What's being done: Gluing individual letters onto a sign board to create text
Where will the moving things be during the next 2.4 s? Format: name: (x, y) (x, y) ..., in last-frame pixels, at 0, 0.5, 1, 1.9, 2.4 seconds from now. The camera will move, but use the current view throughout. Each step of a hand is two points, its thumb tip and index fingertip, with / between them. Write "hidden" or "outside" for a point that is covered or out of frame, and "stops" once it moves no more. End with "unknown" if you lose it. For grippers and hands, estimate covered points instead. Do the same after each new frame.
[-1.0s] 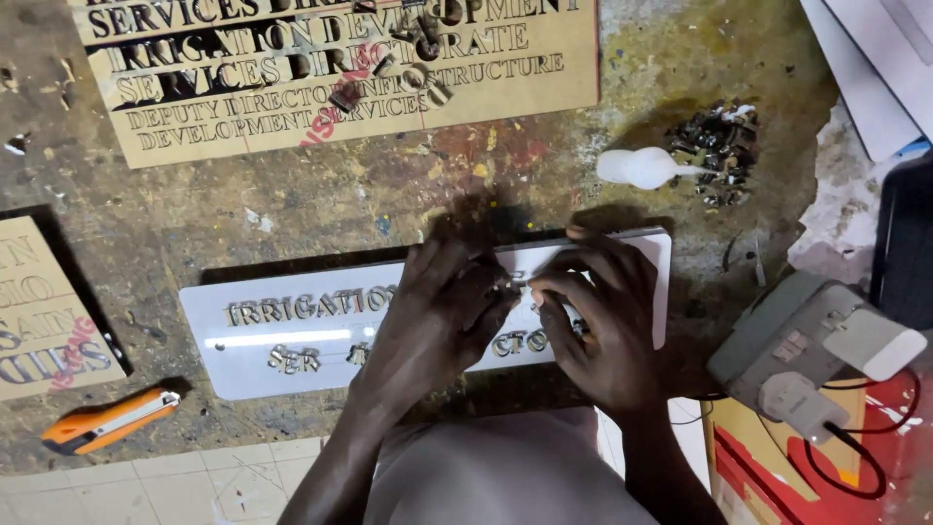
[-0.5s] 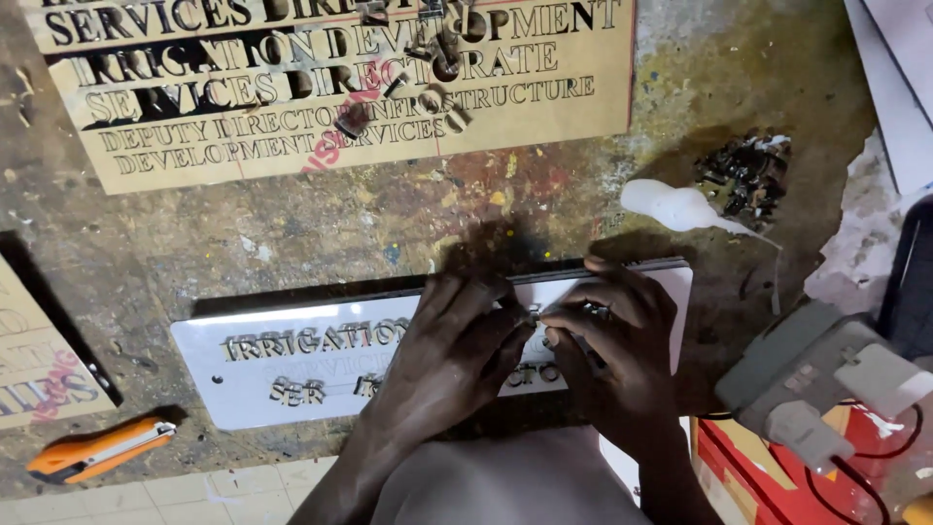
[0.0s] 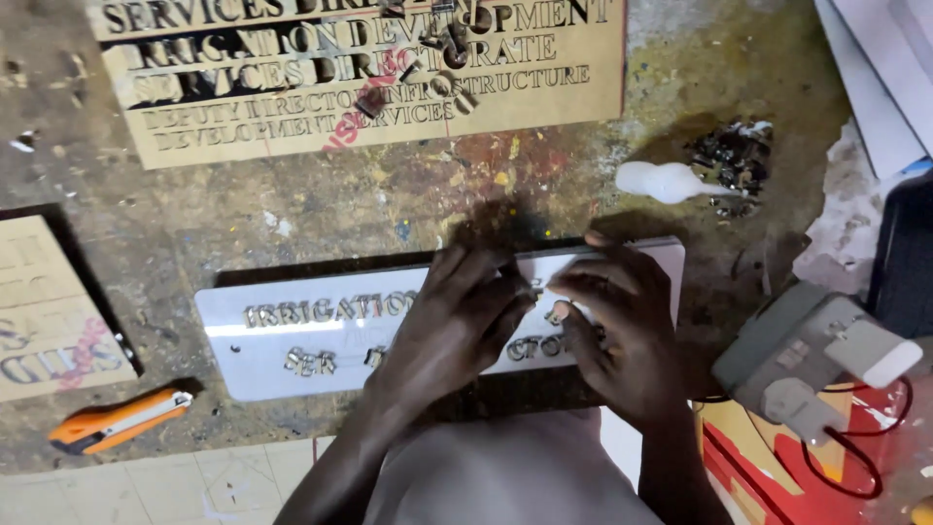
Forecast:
white plastic glue bottle: (662, 182) (662, 182) (662, 182) (662, 182) (728, 232)
left hand: (531, 303)/(526, 282) (500, 314)/(495, 294) (324, 329)/(371, 303) (535, 327)/(549, 311) (538, 339)/(538, 321)
right hand: (563, 302)/(550, 287) (628, 353)/(617, 335) (410, 522)/(409, 397) (652, 231)/(723, 169) (705, 249)/(740, 183)

